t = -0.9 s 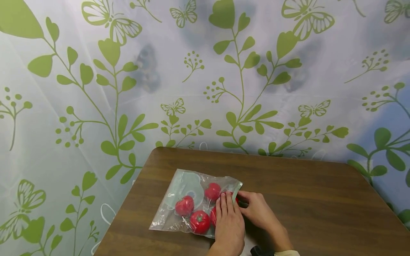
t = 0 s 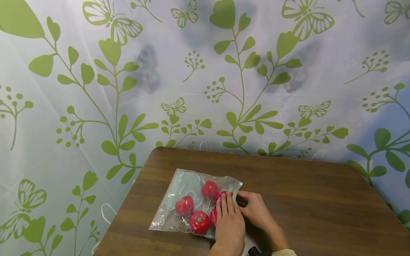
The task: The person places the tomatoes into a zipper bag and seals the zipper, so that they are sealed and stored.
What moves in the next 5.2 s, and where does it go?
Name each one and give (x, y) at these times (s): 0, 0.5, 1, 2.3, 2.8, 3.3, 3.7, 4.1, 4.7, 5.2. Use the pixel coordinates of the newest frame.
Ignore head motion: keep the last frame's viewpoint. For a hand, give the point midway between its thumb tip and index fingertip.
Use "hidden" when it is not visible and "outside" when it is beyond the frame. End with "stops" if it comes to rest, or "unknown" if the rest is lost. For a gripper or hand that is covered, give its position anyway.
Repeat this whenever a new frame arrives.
clear zipper bag with tomatoes: (195, 203) (195, 204) (196, 203) (206, 206) (208, 206) (208, 205) (208, 205) (208, 205) (214, 212) (228, 210)
red tomato: (223, 197) (217, 197) (219, 198) (219, 198) (219, 198) (219, 198) (219, 199) (220, 199) (218, 197) (231, 206)
left hand: (240, 211) (239, 210) (243, 215) (233, 175) (239, 178) (236, 181) (234, 181) (230, 180) (227, 173) (232, 163)
right hand: (234, 201) (233, 201) (247, 201) unknown

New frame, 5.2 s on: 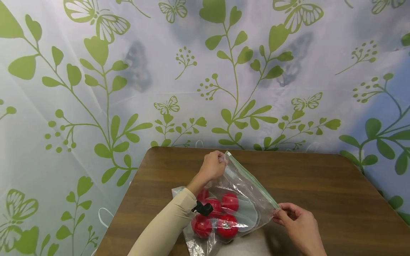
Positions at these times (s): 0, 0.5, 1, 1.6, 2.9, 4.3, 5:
clear zipper bag with tomatoes: (227, 207) (241, 203) (243, 203) (239, 205) (239, 204) (234, 197) (232, 194)
red tomato: (230, 203) (244, 200) (245, 197) (246, 198) (247, 197) (237, 191) (234, 188)
left hand: (228, 159) (231, 158) (231, 159) (237, 164) (238, 162) (225, 150) (226, 147)
right hand: (279, 210) (297, 193) (296, 178) (249, 160) (250, 167) (285, 186) (282, 182)

